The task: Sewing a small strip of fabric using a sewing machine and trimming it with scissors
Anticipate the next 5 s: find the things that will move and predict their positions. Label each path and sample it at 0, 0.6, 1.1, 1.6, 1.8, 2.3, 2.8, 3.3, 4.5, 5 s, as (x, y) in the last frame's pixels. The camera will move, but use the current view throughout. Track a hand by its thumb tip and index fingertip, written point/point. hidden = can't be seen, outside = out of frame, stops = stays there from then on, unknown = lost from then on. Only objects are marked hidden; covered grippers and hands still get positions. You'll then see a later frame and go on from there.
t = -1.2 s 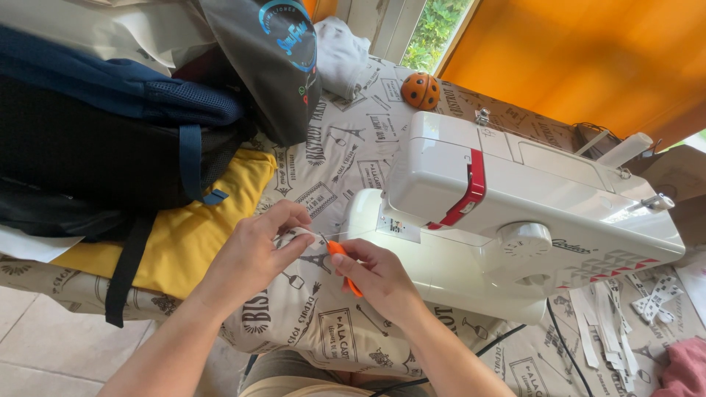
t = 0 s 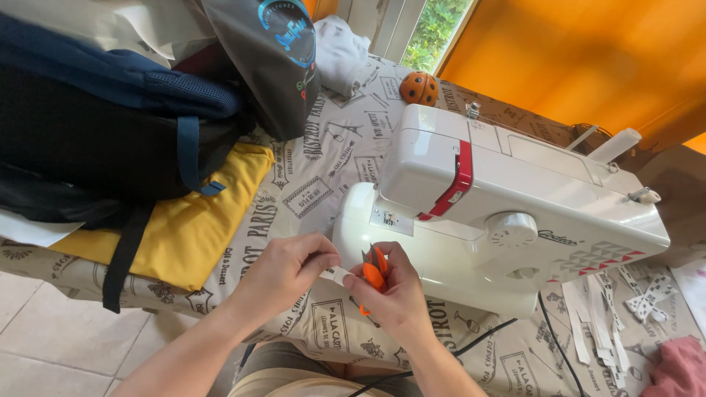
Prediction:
orange thread snips: (374, 272) (385, 288) (386, 286) (383, 286) (384, 286) (396, 284) (415, 280) (396, 313) (397, 308) (396, 305)
white fabric strip with black print: (336, 275) (343, 289) (345, 291) (345, 289) (347, 292) (340, 277) (369, 295) (368, 296) (375, 299) (376, 298)
left hand: (335, 259)/(331, 266) (351, 275)/(345, 268) (356, 277)/(346, 272) (358, 276)/(347, 272) (357, 276)/(348, 271) (323, 240)/(325, 218) (368, 296)/(367, 299) (368, 295)/(376, 289) (372, 300)/(381, 293) (374, 300)/(380, 296)
right hand: (349, 280)/(370, 267) (368, 298)/(368, 280) (370, 299)/(370, 282) (370, 296)/(368, 286) (371, 294)/(370, 285) (367, 292)/(385, 275) (387, 284)/(405, 267) (377, 316)/(395, 281) (379, 310)/(383, 289) (379, 307)/(388, 290)

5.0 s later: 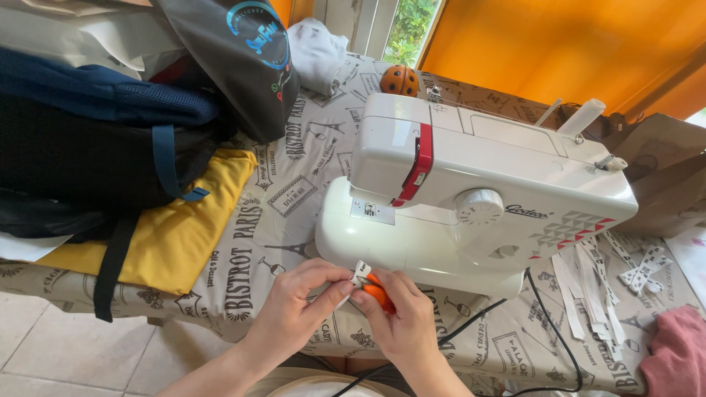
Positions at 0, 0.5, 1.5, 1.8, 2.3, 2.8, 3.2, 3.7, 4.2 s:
orange thread snips: (375, 291) (394, 300) (401, 293) (395, 293) (403, 282) (403, 284) (394, 301) (388, 297) (388, 297)
white fabric strip with black print: (352, 285) (357, 273) (356, 289) (361, 285) (363, 282) (361, 288) (343, 301) (348, 301) (350, 298)
right hand: (358, 294)/(367, 278) (358, 296)/(381, 264) (384, 300)/(397, 275) (377, 305)/(381, 276) (384, 288)/(387, 267) (377, 286)/(384, 271) (375, 304)/(393, 276) (370, 304)/(385, 275) (374, 299)/(387, 279)

